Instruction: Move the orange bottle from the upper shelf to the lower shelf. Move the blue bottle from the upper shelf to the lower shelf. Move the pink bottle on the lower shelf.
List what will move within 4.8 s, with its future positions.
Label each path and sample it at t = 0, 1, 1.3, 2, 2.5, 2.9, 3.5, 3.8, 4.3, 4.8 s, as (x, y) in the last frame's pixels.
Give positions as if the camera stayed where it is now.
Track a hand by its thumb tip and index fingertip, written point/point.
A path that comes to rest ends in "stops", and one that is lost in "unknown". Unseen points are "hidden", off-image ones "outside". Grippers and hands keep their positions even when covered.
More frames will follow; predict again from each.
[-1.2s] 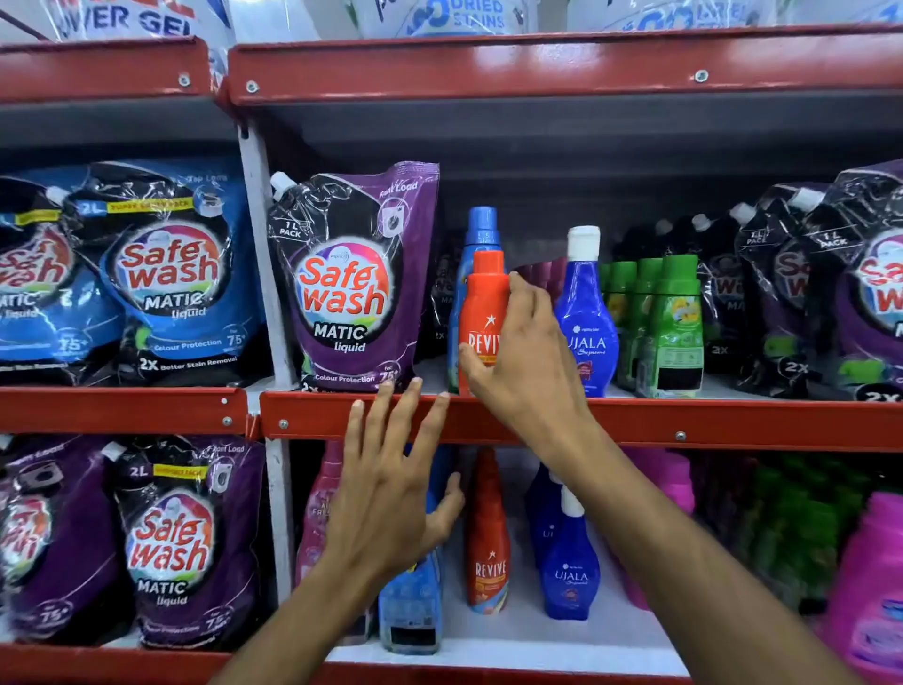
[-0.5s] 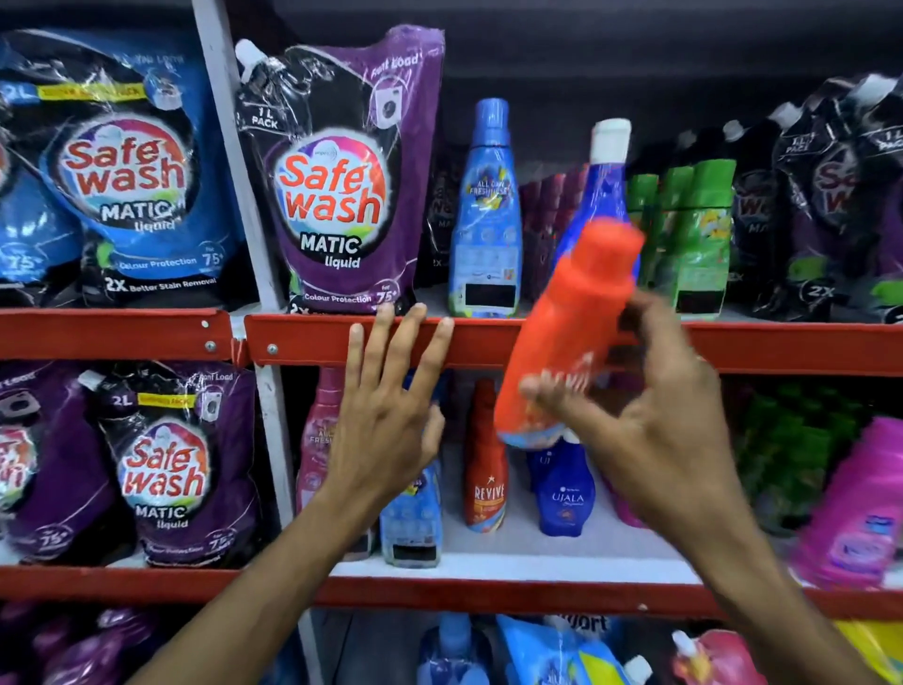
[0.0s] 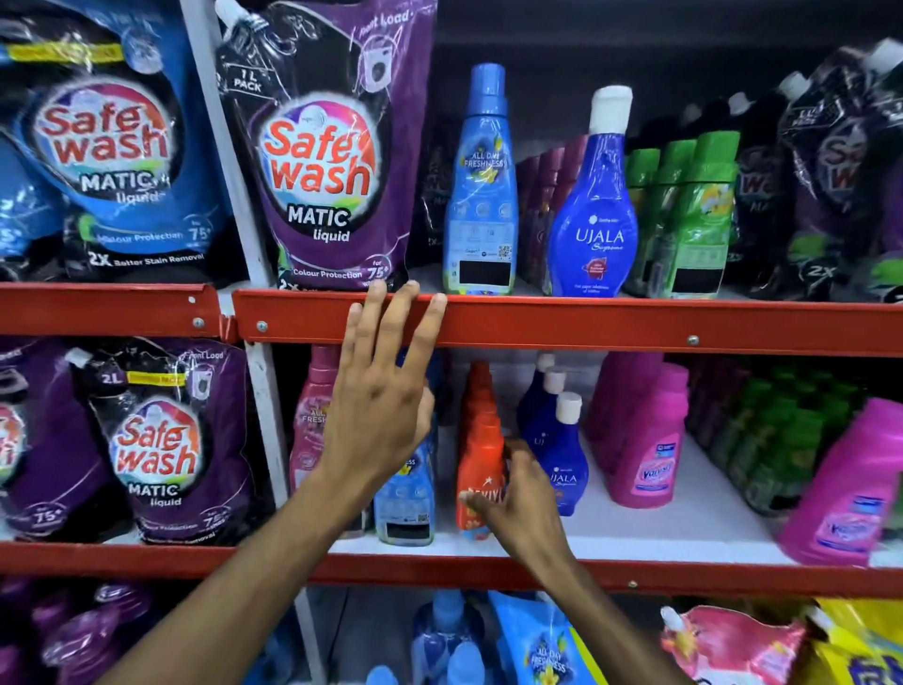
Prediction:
blue Ujala bottle with white cap: (595, 206) (595, 206) (598, 202) (616, 432) (566, 476) (571, 487) stops
pink Vanish bottle: (851, 483) (851, 483) (851, 483) (851, 483) (851, 483) (851, 483) (851, 483) (844, 475) (686, 465) (685, 468)
left hand: (416, 386)/(430, 293) (517, 388)/(513, 285) (509, 389)/(514, 285) (507, 383)/(513, 285) (509, 383)/(513, 284) (557, 421)/(548, 325) (653, 628)/(673, 545) (641, 636)/(645, 559) (617, 638)/(633, 561) (564, 595)/(575, 548)
right hand: (459, 499)/(493, 460) (582, 263)/(655, 182) (547, 252)/(643, 179) (566, 471)/(642, 408) (535, 517)/(586, 469) (556, 512)/(613, 466) (788, 513)/(900, 510) (796, 512)/(882, 510) (652, 502)/(714, 486) (630, 509)/(686, 463)

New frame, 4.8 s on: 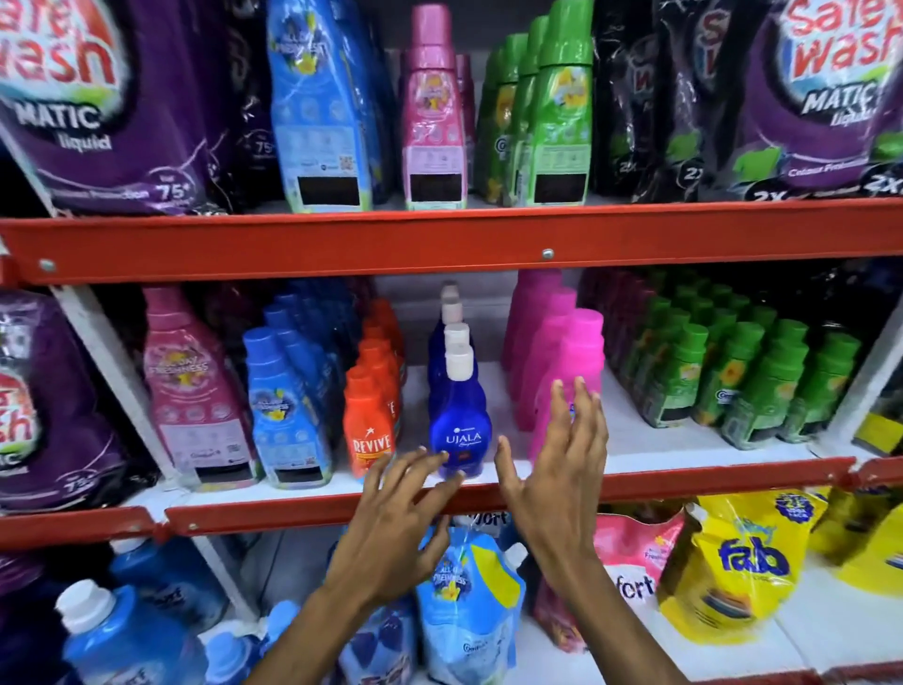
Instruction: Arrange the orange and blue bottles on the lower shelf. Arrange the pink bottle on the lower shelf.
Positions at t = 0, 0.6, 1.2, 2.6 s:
left hand: (444, 521)/(457, 476) (357, 470)/(346, 438) (361, 466)/(356, 441) (464, 463)/(464, 452)
right hand: (505, 435)/(560, 385) (388, 466)/(398, 430) (389, 466)/(385, 443) (587, 452)/(596, 434)

